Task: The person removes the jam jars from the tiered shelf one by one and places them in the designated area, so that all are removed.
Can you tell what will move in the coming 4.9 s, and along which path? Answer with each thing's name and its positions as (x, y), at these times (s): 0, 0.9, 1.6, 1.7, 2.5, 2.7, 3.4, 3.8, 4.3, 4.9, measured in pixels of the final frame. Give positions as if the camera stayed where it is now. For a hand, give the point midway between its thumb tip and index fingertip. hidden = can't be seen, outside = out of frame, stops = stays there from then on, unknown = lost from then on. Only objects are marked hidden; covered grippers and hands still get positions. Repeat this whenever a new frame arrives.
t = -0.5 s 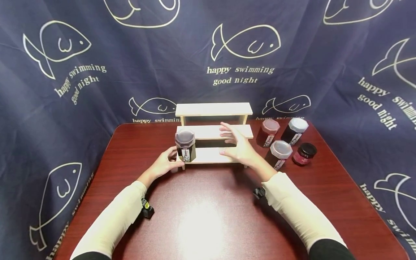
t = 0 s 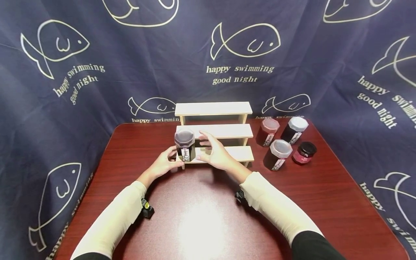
dark jam jar with gray-purple lid: (185, 146) (185, 146) (186, 145) (186, 145) (201, 150) (210, 152) (253, 160) (277, 164) (307, 165) (314, 173)
right hand: (201, 144) (192, 146) (188, 145) (188, 145) (203, 151) (211, 153) (256, 161) (280, 164) (311, 169) (319, 175)

